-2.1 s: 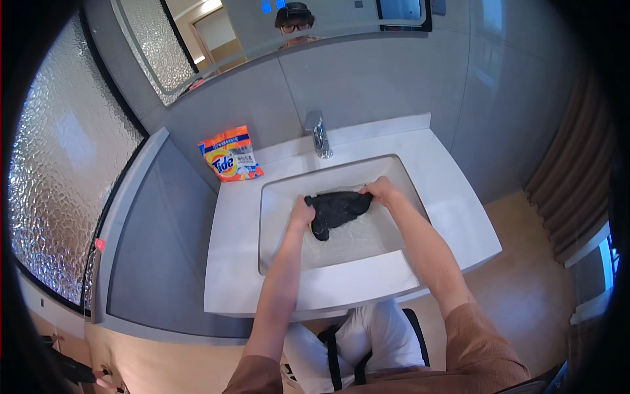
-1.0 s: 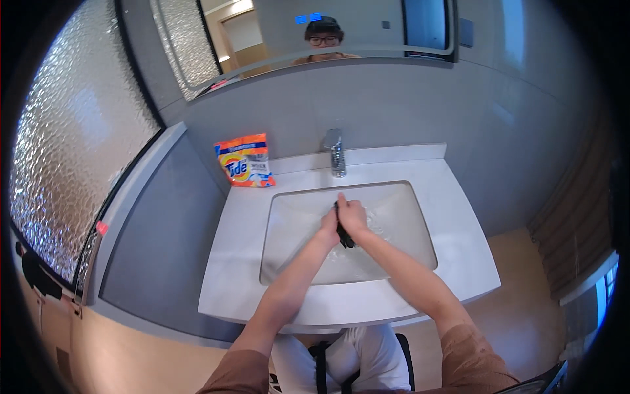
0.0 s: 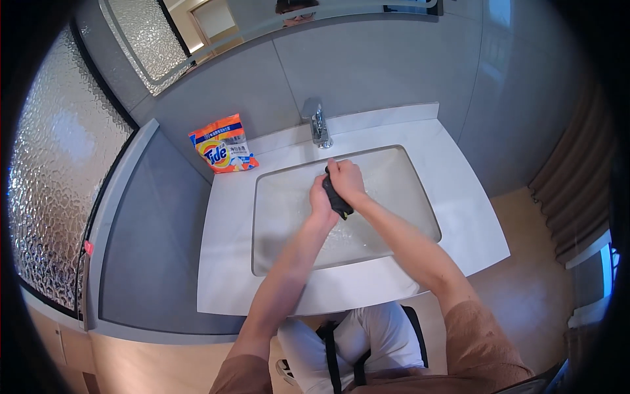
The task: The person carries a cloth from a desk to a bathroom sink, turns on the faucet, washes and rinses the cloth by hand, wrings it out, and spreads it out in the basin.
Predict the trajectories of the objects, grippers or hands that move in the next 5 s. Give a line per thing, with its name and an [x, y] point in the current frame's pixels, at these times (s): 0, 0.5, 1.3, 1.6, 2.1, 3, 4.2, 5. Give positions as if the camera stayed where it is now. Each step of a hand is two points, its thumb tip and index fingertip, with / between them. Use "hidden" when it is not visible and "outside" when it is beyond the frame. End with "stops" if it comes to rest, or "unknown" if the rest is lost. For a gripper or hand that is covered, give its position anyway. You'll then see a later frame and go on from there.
dark gray and yellow cloth: [336, 197] [327, 192] [334, 197] [335, 200] [341, 197] [339, 183] [317, 176] [331, 213]
left hand: [316, 176]/[326, 176] [321, 172]/[331, 172] [315, 170]/[328, 170] [319, 171]/[333, 169] [328, 170]/[331, 178] [309, 169]/[335, 194] [278, 171]/[278, 173] [342, 251]/[321, 206]
right hand: [322, 165]/[326, 180] [324, 162]/[327, 178] [322, 164]/[324, 179] [330, 160]/[331, 177] [348, 161]/[355, 165] [330, 164]/[336, 154] [345, 159]/[344, 152] [329, 233]/[323, 204]

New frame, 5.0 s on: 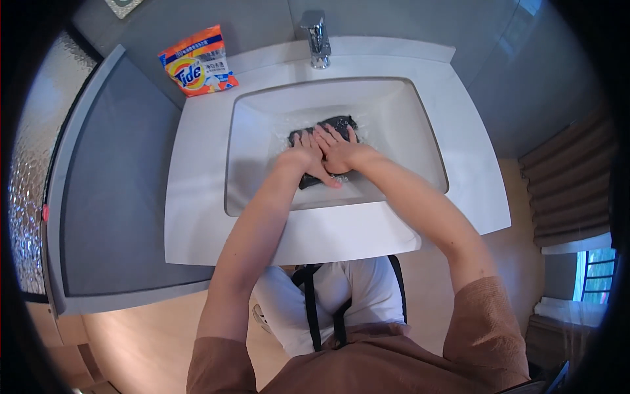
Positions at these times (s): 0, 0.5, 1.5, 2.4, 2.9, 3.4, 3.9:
dark gray and yellow cloth: [323, 143] [320, 154] [327, 119] [326, 111] [317, 124] [313, 112] [302, 122]
left hand: [332, 188]/[312, 135] [327, 163]/[313, 139] [323, 124]/[324, 100] [308, 97]/[319, 101] [335, 144]/[331, 134] [323, 116]/[318, 118] [300, 112]/[309, 124]
right hand: [318, 165]/[315, 132] [325, 148]/[328, 143] [320, 110]/[334, 82] [327, 91]/[332, 97] [319, 110]/[322, 112] [331, 96]/[325, 81] [315, 129]/[285, 107]

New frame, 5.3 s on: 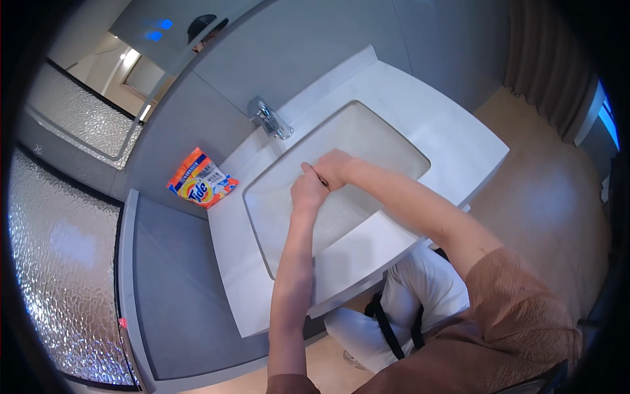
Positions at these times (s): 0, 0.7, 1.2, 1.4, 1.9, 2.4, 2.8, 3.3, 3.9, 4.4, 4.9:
dark gray and yellow cloth: [323, 180] [299, 167] [299, 176] [297, 177] [315, 161] [325, 159] [307, 170] [329, 180] [324, 182] [325, 188] [327, 189]
left hand: [330, 184]/[307, 170] [288, 163]/[287, 164] [264, 166]/[267, 159] [260, 168]/[269, 160] [282, 163]/[286, 163] [305, 157]/[311, 159] [259, 182]/[263, 192] [283, 200]/[277, 197] [330, 192]/[314, 174] [322, 199]/[313, 178] [331, 204]/[319, 183]
right hand: [329, 185]/[326, 179] [325, 156]/[314, 154] [304, 162]/[307, 165] [296, 167]/[296, 159] [302, 130]/[304, 127] [309, 126]/[313, 122] [335, 121]/[340, 112] [346, 136]/[354, 129] [331, 186]/[318, 171] [328, 194]/[313, 175] [336, 199]/[324, 180]

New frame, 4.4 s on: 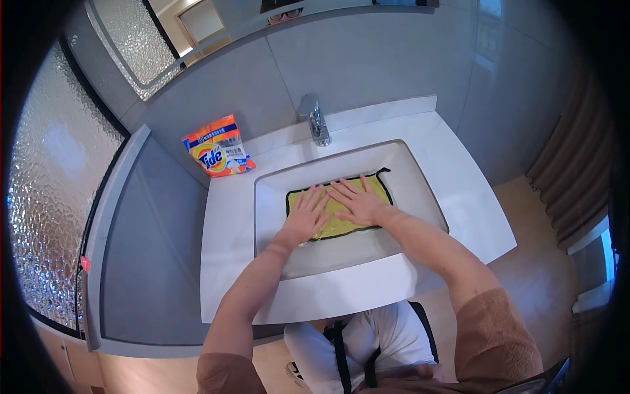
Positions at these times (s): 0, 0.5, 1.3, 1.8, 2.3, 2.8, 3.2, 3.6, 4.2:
dark gray and yellow cloth: [337, 208] [336, 209] [340, 207] [340, 207] [341, 208] [328, 183] [330, 192] [336, 210] [339, 212]
left hand: [329, 217]/[328, 193] [334, 224]/[331, 200] [336, 222]/[329, 194] [330, 219]/[324, 198] [302, 203]/[303, 196] [287, 181]/[283, 181] [277, 182]/[271, 185] [298, 190]/[304, 194] [319, 192]/[319, 181]
right hand: [338, 215]/[330, 191] [341, 221]/[336, 198] [344, 217]/[340, 191] [344, 215]/[344, 192] [375, 183]/[373, 176] [373, 150]/[375, 143] [381, 157]/[386, 152] [365, 171]/[366, 170] [346, 199]/[332, 197]

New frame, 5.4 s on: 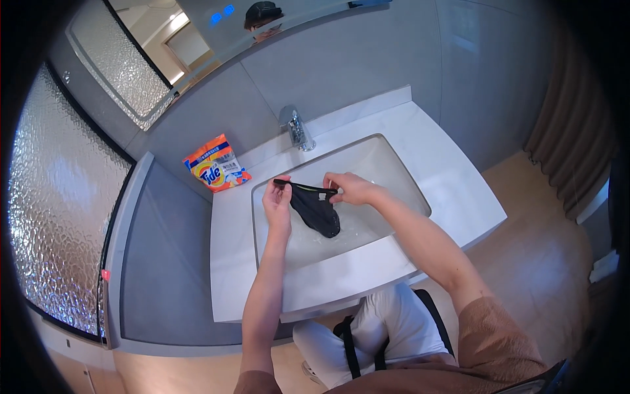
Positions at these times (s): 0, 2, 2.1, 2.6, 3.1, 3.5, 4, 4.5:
dark gray and yellow cloth: [315, 208] [326, 190] [329, 192] [339, 193] [332, 197] [332, 194] [334, 196] [325, 198]
left hand: [290, 185]/[287, 176] [301, 183]/[299, 180] [304, 184]/[302, 180] [317, 198]/[315, 188] [311, 193]/[307, 191] [313, 194]/[309, 189] [308, 194]/[311, 188] [305, 193]/[306, 188]
right hand: [330, 201]/[328, 188] [336, 155]/[340, 157] [338, 153]/[341, 156] [336, 157]/[337, 160] [332, 169]/[333, 165] [331, 163]/[337, 161] [326, 165]/[335, 164] [321, 172]/[327, 163]

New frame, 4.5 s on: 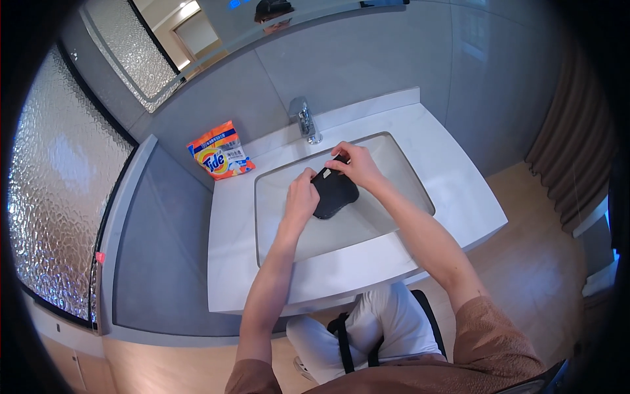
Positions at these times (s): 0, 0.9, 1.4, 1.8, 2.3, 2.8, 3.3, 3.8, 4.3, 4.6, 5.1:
dark gray and yellow cloth: [334, 191] [330, 200] [320, 206] [317, 208] [320, 202] [325, 191] [327, 196] [327, 187] [333, 184] [328, 184] [313, 183]
left hand: [314, 184]/[316, 180] [316, 185]/[317, 182] [305, 185]/[309, 181] [305, 186]/[308, 182] [300, 178]/[303, 176] [303, 172]/[307, 172] [320, 183]/[317, 173] [336, 196]/[331, 173] [337, 195]/[342, 190] [330, 189]/[337, 188] [308, 177]/[311, 160]
right hand: [332, 165]/[338, 156] [325, 183]/[328, 174] [317, 202]/[317, 195] [315, 209]/[316, 200] [319, 195]/[322, 185] [329, 172]/[321, 163] [320, 178]/[321, 169] [324, 167]/[323, 162] [335, 149]/[340, 146] [333, 165]/[333, 152] [332, 181]/[327, 177]

